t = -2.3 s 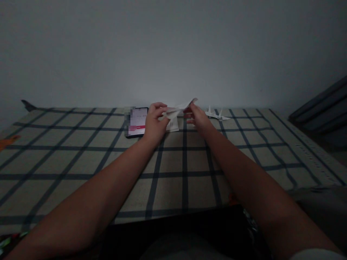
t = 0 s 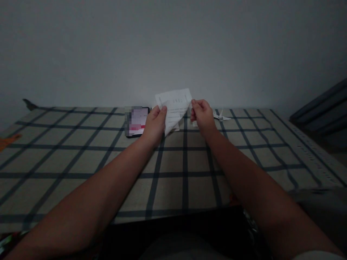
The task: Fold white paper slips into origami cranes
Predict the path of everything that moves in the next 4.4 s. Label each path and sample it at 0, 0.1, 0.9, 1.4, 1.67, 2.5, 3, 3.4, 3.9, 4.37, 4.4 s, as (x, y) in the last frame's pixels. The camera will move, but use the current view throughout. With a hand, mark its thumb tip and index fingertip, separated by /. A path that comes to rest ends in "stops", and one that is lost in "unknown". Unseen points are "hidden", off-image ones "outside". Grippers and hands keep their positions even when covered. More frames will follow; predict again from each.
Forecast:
white printed paper slip: (174, 108) (176, 109) (181, 111) (180, 111) (180, 110) (165, 107) (175, 111) (175, 106) stops
left hand: (169, 105)/(171, 105) (171, 106)/(172, 106) (177, 111)/(176, 117) (177, 110)/(176, 116) (176, 110)/(176, 114) (155, 105)/(154, 103) (161, 101)/(162, 104) (176, 109)/(173, 111) (174, 111)/(172, 109) stops
right hand: (189, 99)/(189, 107) (186, 101)/(186, 108) (182, 108)/(185, 106) (181, 108)/(185, 108) (182, 106)/(184, 108) (177, 121)/(176, 118) (182, 111)/(183, 114) (184, 108)/(186, 107) stops

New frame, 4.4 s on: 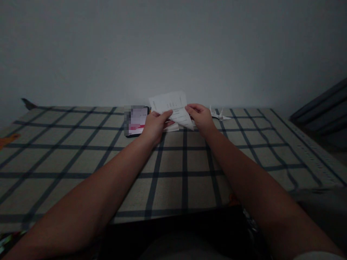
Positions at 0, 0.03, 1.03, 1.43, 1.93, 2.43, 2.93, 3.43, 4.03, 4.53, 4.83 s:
white printed paper slip: (173, 108) (173, 108) (175, 107) (173, 106) (170, 106) (166, 105) (166, 106) (165, 108) (170, 111) stops
left hand: (173, 111)/(172, 109) (172, 111)/(171, 109) (164, 101)/(166, 108) (174, 110)/(173, 113) (174, 112)/(171, 111) (172, 110)/(168, 110) (172, 110)/(168, 109) (174, 111)/(171, 108) stops
right hand: (184, 107)/(185, 108) (184, 107)/(185, 108) (185, 106)/(186, 107) (184, 107)/(184, 108) (181, 107)/(182, 108) (176, 114)/(178, 114) (177, 113)/(177, 116) (177, 112)/(179, 115) stops

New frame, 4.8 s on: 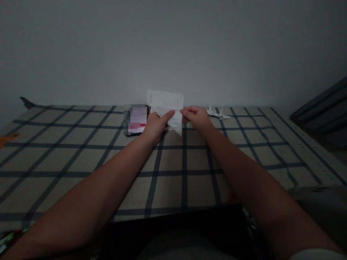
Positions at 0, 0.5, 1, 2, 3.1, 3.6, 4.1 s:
white printed paper slip: (169, 108) (172, 105) (171, 108) (173, 100) (176, 100) (182, 95) (184, 95)
left hand: (175, 110)/(172, 110) (164, 101)/(160, 111) (154, 99)/(157, 105) (183, 115)/(180, 118) (183, 118)/(182, 116) (182, 113)/(183, 119) (187, 122)/(186, 125)
right hand: (179, 110)/(181, 113) (180, 109)/(183, 111) (180, 109)/(183, 113) (182, 104)/(185, 109) (184, 102)/(186, 108) (189, 99)/(190, 106) (191, 98)/(193, 105)

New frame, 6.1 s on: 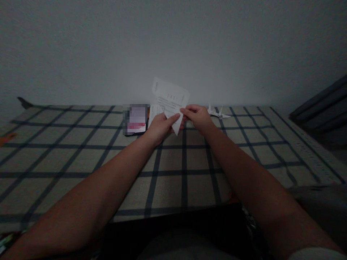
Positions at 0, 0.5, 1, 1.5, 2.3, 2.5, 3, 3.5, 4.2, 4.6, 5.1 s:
white printed paper slip: (172, 100) (180, 97) (180, 99) (182, 97) (182, 95) (173, 102) (173, 104) (173, 104) (170, 106) stops
left hand: (181, 114)/(182, 114) (185, 120)/(187, 125) (185, 121)/(187, 125) (187, 125)/(189, 128) (190, 124)/(186, 130) (183, 114)/(181, 115) (181, 116)/(179, 116) (181, 116)/(179, 116) (174, 110)/(171, 112) stops
right hand: (178, 109)/(182, 114) (183, 104)/(186, 109) (183, 103)/(186, 111) (185, 100)/(188, 110) (186, 101)/(189, 109) (179, 105)/(184, 113) (182, 102)/(184, 112) (183, 102)/(185, 113) (178, 112)/(182, 118) (178, 109)/(182, 113) (179, 108)/(181, 114)

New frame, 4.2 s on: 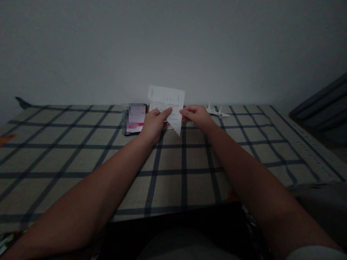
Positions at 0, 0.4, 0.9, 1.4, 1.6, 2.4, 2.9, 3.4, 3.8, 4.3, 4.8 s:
left hand: (174, 109)/(171, 111) (174, 110)/(171, 112) (175, 110)/(172, 113) (175, 110)/(173, 113) (177, 110)/(173, 113) (169, 104)/(166, 111) (164, 101)/(162, 107) (160, 99)/(158, 103) (165, 100)/(164, 107) (173, 107)/(168, 117) (175, 110)/(171, 115)
right hand: (178, 111)/(182, 117) (177, 108)/(181, 112) (178, 107)/(180, 113) (179, 108)/(180, 112) (177, 108)/(180, 114) (181, 108)/(183, 112) (180, 109)/(182, 113) (180, 109)/(182, 114) (182, 108)/(183, 113) (181, 102)/(183, 111) (179, 109)/(181, 112)

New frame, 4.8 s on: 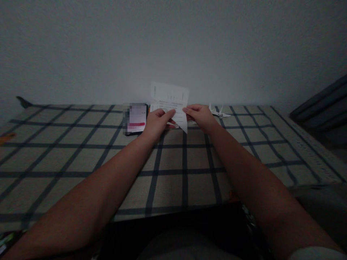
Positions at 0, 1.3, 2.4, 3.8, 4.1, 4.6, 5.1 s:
white printed paper slip: (173, 103) (176, 98) (179, 97) (176, 101) (176, 98) (177, 101) (175, 102)
left hand: (176, 110)/(172, 115) (179, 112)/(175, 120) (187, 119)/(183, 126) (181, 113)/(178, 120) (178, 113)/(174, 118) (174, 112)/(175, 114) (172, 110)/(173, 112)
right hand: (180, 109)/(182, 112) (181, 107)/(184, 109) (184, 100)/(186, 106) (183, 106)/(185, 108) (182, 105)/(184, 109) (182, 109)/(185, 111) (183, 111)/(185, 112)

